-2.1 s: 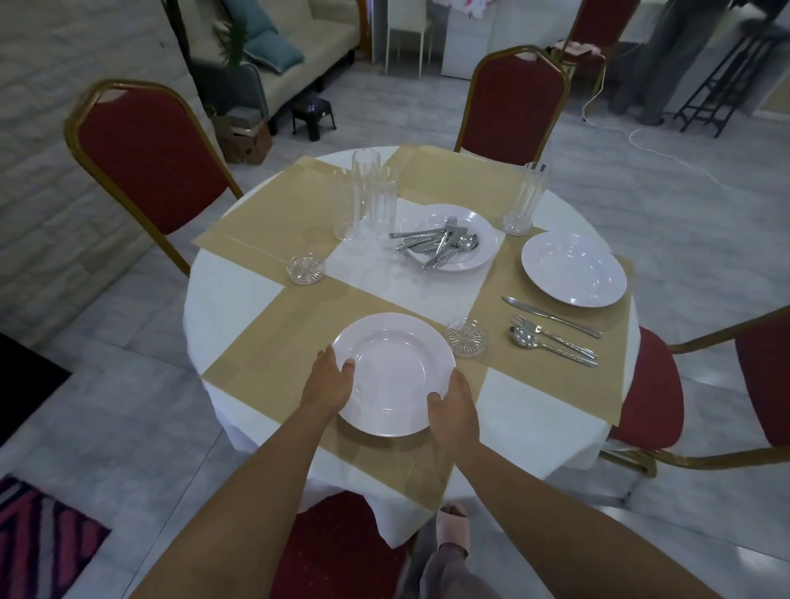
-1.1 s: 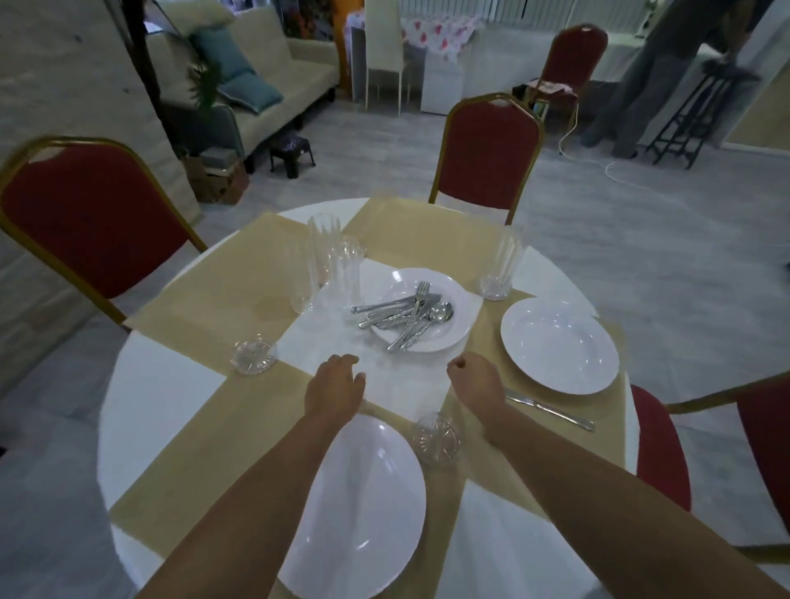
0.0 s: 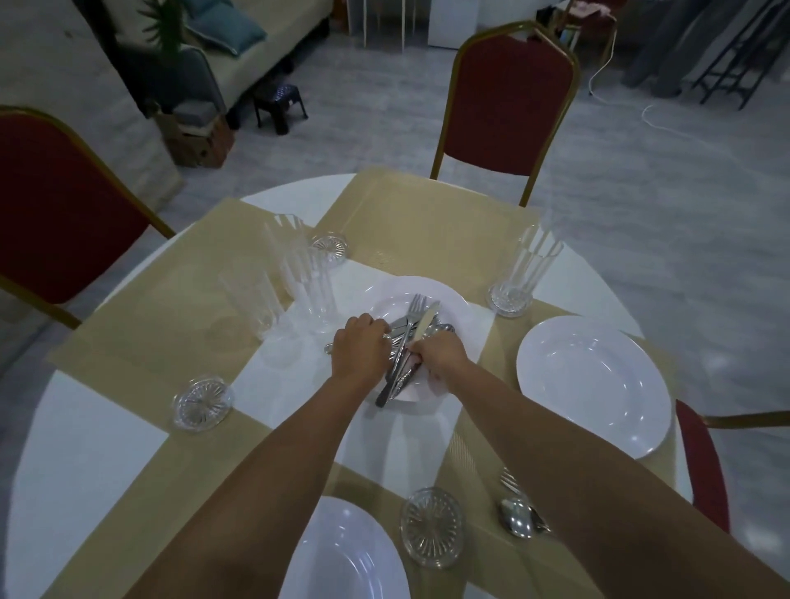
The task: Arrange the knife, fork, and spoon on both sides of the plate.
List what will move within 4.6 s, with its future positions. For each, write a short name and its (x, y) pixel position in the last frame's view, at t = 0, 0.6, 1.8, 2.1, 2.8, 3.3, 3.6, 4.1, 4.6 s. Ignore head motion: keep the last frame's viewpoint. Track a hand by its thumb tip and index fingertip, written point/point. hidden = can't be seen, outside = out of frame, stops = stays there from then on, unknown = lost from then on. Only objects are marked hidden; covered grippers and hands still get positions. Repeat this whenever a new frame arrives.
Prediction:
silver table knife: (416, 340) (451, 357) (465, 382) (459, 384) (369, 438) (232, 541) (190, 559) (190, 562) (183, 573)
silver fork: (402, 346) hidden (416, 371) (413, 377) (285, 435) (151, 522) (134, 543) (135, 549) (132, 554)
silver spoon: hidden (420, 360) (426, 364) (425, 369) (276, 423) (135, 513) (116, 537) (116, 543) (117, 545)
left hand: (384, 333)/(386, 325) (393, 339)/(395, 337) (416, 377)/(411, 379) (412, 390)/(407, 384) (281, 450)/(280, 445) (145, 537)/(144, 526) (132, 556)/(122, 550) (129, 564)/(126, 553) (126, 568)/(128, 550)
right hand: (408, 351)/(414, 353) (456, 352)/(447, 357) (461, 391)/(464, 397) (455, 402)/(454, 395) (356, 465)/(359, 459) (215, 572)/(206, 573) (174, 585)/(191, 561) (177, 588)/(194, 560) outside

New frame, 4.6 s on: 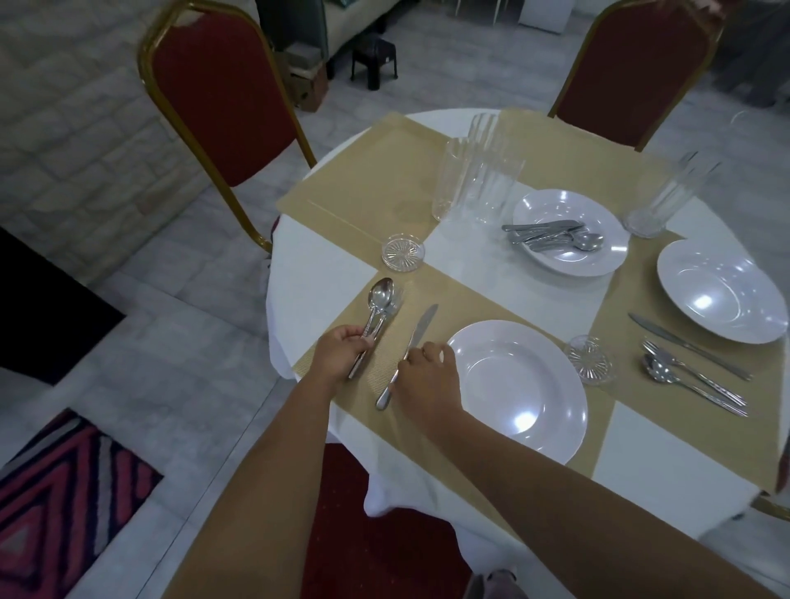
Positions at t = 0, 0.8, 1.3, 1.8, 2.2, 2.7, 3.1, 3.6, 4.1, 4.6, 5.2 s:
silver fork: (375, 333) (377, 333) (377, 332) (378, 332) (377, 335) (387, 334) (401, 330) (406, 336) stops
silver spoon: (370, 322) (368, 321) (369, 321) (368, 322) (370, 324) (376, 326) (381, 319) (383, 320) (385, 322) stops
left hand: (373, 341)/(369, 333) (371, 340)/(369, 332) (371, 339)/(369, 330) (372, 340)/(368, 331) (372, 342)/(369, 334) (378, 348)/(380, 341) (383, 340)/(383, 335) (377, 328)/(379, 324) (382, 334)/(383, 323) (389, 333)/(391, 323) (385, 339)/(386, 329)
right hand: (401, 405)/(411, 394) (400, 375)/(415, 365) (404, 377)/(419, 363) (406, 379)/(422, 365) (404, 378)/(421, 366) (413, 323)/(414, 340) (404, 327)/(405, 329) (407, 335)/(408, 331) stops

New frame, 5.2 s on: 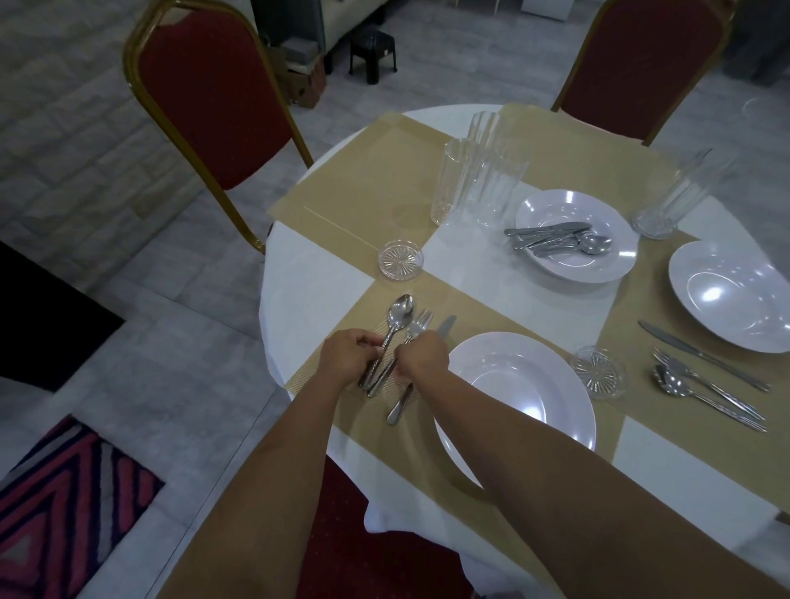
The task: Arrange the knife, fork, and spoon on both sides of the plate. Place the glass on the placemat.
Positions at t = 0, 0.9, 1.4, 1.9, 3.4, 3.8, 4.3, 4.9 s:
tall clear glass: (500, 193) (500, 193) (500, 193) (500, 193) (506, 178) (513, 162) (617, 220) (631, 341)
left hand: (382, 353)/(383, 342) (381, 354)/(382, 343) (380, 354)/(382, 344) (381, 353)/(381, 344) (504, 276)/(470, 254) (504, 279)/(469, 255) (522, 285)/(484, 261) (531, 294)/(493, 266)
right hand: (404, 351)/(408, 347) (404, 351)/(409, 350) (404, 352)/(402, 352) (401, 354)/(405, 352) (495, 191)/(522, 171) (498, 173)/(517, 170) (595, 228)/(619, 214) (607, 358)/(641, 332)

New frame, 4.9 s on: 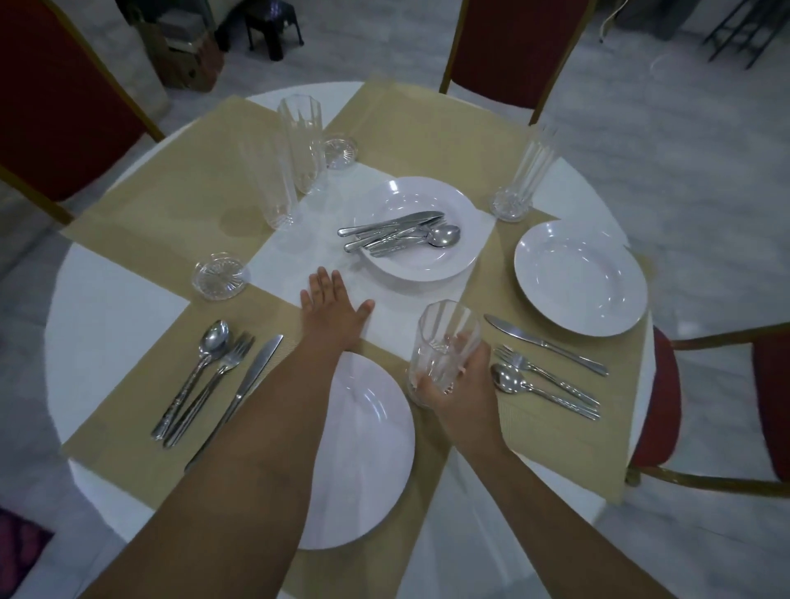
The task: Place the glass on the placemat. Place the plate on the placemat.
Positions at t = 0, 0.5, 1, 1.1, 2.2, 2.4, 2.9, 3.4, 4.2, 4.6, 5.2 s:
left hand: (368, 299)/(330, 271) (366, 301)/(331, 273) (349, 307)/(317, 279) (344, 316)/(312, 286) (324, 547)/(273, 493) outside/(288, 575) outside outside unknown
right hand: (414, 373)/(451, 340) (416, 380)/(455, 345) (416, 390)/(457, 346) (410, 391)/(458, 344) (384, 541)/(394, 485) outside/(402, 543) outside outside outside unknown

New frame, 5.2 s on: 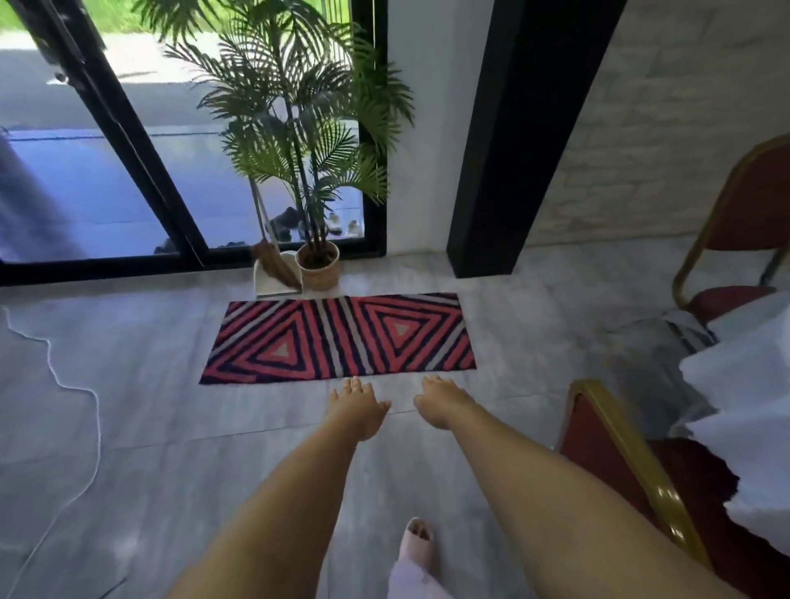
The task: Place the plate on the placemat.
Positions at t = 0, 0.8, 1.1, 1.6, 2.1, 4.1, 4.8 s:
left hand: (385, 398)/(363, 377) (460, 246)/(450, 240) (496, 231)/(489, 225) (583, 211)/(577, 207) (640, 195)/(639, 195) outside outside
right hand: (422, 394)/(427, 378) (488, 262)/(496, 264) (520, 248)/(526, 258) (601, 236)/(608, 245) (651, 229)/(661, 240) outside outside

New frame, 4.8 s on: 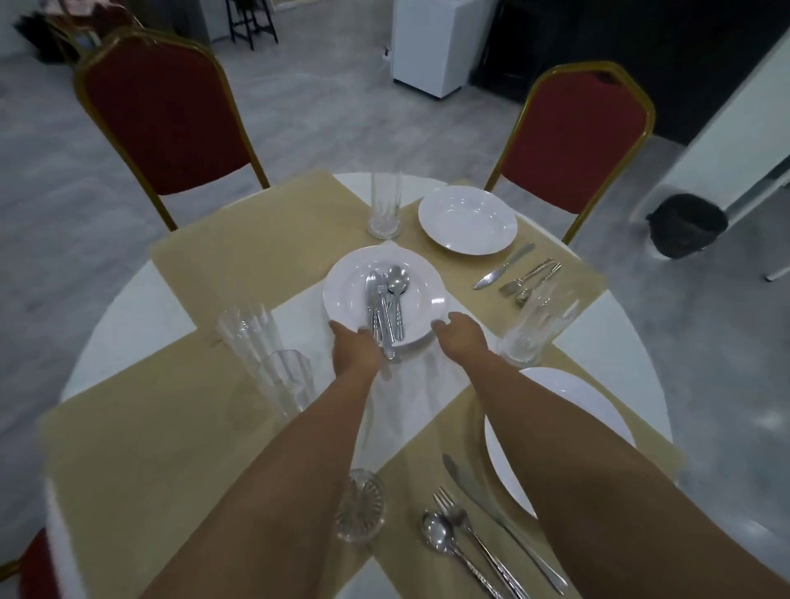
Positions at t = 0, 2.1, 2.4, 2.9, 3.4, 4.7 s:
white plate: (385, 303) (332, 233) (357, 248) (369, 299) (276, 513) (176, 550)
white plate with cutlery: (384, 293) (411, 329) (404, 345) stops
left hand: (356, 331)/(327, 323) (291, 254)/(294, 254) (305, 263)/(305, 263) (283, 311)/(294, 295) (156, 557)/(156, 502) (95, 528)/(125, 472)
right hand: (439, 319)/(449, 320) (448, 361)/(454, 375) (461, 355)/(461, 353) (424, 334)/(418, 332) (361, 537)/(360, 533) outside/(235, 570)

